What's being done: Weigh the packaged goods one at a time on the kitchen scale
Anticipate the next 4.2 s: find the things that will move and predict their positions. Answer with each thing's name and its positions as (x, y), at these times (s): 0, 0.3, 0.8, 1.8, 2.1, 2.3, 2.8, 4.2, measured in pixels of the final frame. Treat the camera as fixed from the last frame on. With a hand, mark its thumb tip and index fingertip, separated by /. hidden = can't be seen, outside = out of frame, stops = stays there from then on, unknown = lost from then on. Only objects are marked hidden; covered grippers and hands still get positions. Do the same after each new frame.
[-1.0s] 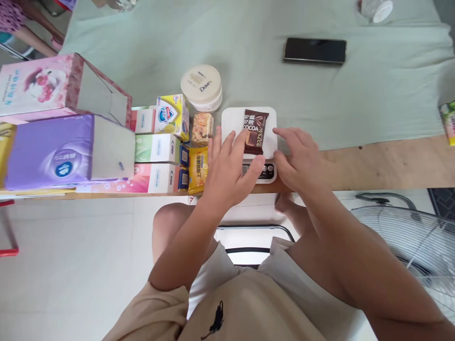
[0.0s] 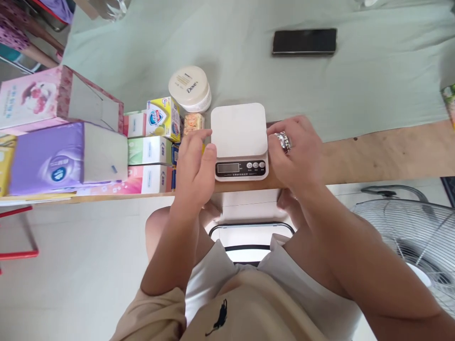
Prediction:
yellow soap packet: (190, 164) (189, 160) (192, 162) (240, 139) (241, 138) (241, 138) (244, 137) (282, 143)
left hand: (214, 144)/(216, 134) (197, 170)/(204, 153) (202, 180)/(211, 160) (237, 170)/(238, 142) (238, 170)/(241, 144) (247, 172)/(246, 145) (245, 179)/(243, 147) (237, 191)/(242, 189)
right hand: (270, 139)/(262, 138) (207, 179)/(198, 175) (205, 175)/(202, 174) (263, 150)/(256, 144) (261, 152)/(253, 145) (254, 156)/(244, 152) (249, 163)/(246, 139) (289, 152)/(290, 143)

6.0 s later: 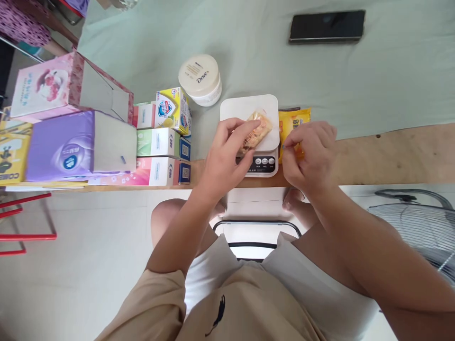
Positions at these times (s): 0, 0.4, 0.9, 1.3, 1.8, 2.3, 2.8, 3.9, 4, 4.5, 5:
clear-wrapped pastry bar: (255, 132) (250, 124) (282, 140) (326, 117) (324, 143) (313, 170) (308, 172) (301, 170) stops
purple tissue pack: (77, 146) (77, 146) (77, 146) (77, 146) (77, 146) (77, 146) (77, 146) (77, 146) (77, 146) (79, 154) (83, 118)
left hand: (255, 151)/(257, 125) (245, 144)/(237, 119) (256, 153)/(272, 133) (262, 149)/(271, 134) (252, 148)/(259, 139) (246, 147)/(251, 140) (240, 149)/(246, 145) (160, 161)/(164, 158) (106, 169)/(117, 168) (36, 174)/(17, 154) (29, 190)/(23, 154)
right hand: (290, 148)/(283, 151) (290, 143)/(281, 142) (284, 152)/(286, 127) (311, 128)/(328, 123) (315, 161)/(332, 141) (314, 175)/(323, 163) (309, 181)/(314, 170) (216, 170)/(208, 175) (197, 168)/(187, 170) (130, 187)/(108, 158) (126, 172)/(105, 101)

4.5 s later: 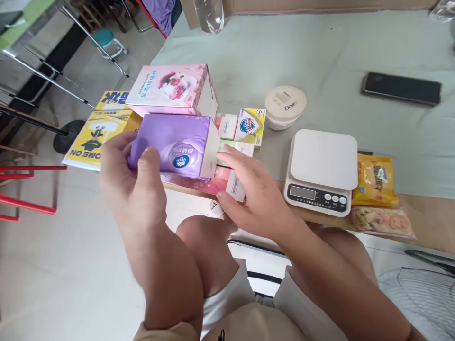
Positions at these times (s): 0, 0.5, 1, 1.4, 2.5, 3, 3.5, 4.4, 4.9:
purple tissue pack: (175, 146) (262, 123) (358, 147) (353, 147) outside outside outside stops
left hand: (149, 158)/(134, 134) (229, 187)/(228, 148) (356, 171)/(329, 148) (321, 156)/(308, 139) outside outside outside (193, 153)/(197, 149) (161, 173)/(161, 169)
right hand: (222, 191)/(212, 158) (304, 188)/(320, 118) (379, 172)/(381, 151) (406, 182)/(402, 152) outside unknown

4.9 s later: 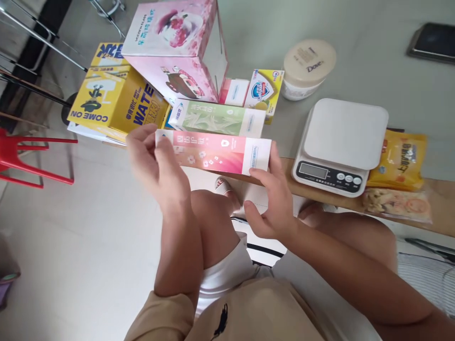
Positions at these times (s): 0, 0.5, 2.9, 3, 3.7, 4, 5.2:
pink toothpaste box: (213, 152) (381, 110) outside outside outside stops
green toothpaste box: (217, 118) (217, 118) (217, 118) (217, 118) (217, 118) (217, 118) (340, 101)
left hand: (160, 135)/(161, 132) (347, 178)/(336, 120) (423, 156)/(428, 142) (421, 158)/(423, 145) (450, 139)/outside (296, 133)/(299, 133) (278, 159)/(269, 120)
right hand: (247, 199)/(244, 175) (440, 120)/outside outside outside outside outside unknown

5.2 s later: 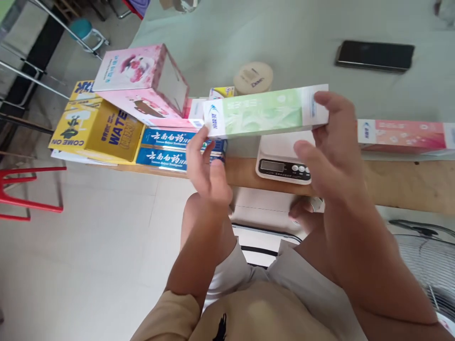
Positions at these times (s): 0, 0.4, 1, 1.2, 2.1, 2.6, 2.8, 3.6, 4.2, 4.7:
green toothpaste box: (266, 111) (322, 104) (298, 120) (298, 120) outside (419, 168) (411, 161) (403, 156) (397, 155) (397, 155)
left hand: (215, 161)/(211, 132) (287, 154)/(278, 131) (252, 152)/(246, 141) (258, 151)/(251, 139) outside (367, 167)/(361, 150) (363, 166)/(354, 153) (333, 181)/(352, 176) (329, 182)/(347, 179) (298, 169)/(304, 159)

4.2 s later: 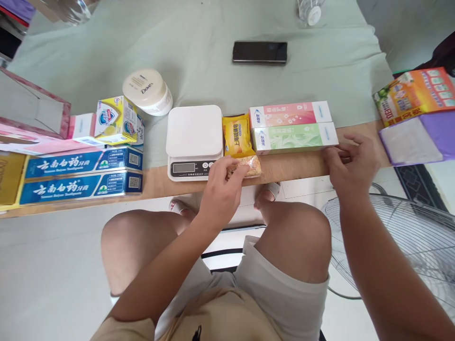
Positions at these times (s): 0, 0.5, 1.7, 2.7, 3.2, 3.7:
yellow Safeguard soap box: hidden hidden (103, 131) (187, 130) (199, 131) (283, 192)
left hand: (235, 177)/(249, 170) (178, 176)/(182, 164) (40, 165)/(67, 155) (201, 161)/(177, 132) (206, 156)/(185, 129) (270, 210)/(276, 178)
right hand: (325, 154)/(339, 138) (311, 168)/(323, 144) (122, 153)/(93, 120) (263, 91)/(248, 93) (390, 99)/(338, 102) (279, 208)/(281, 172)

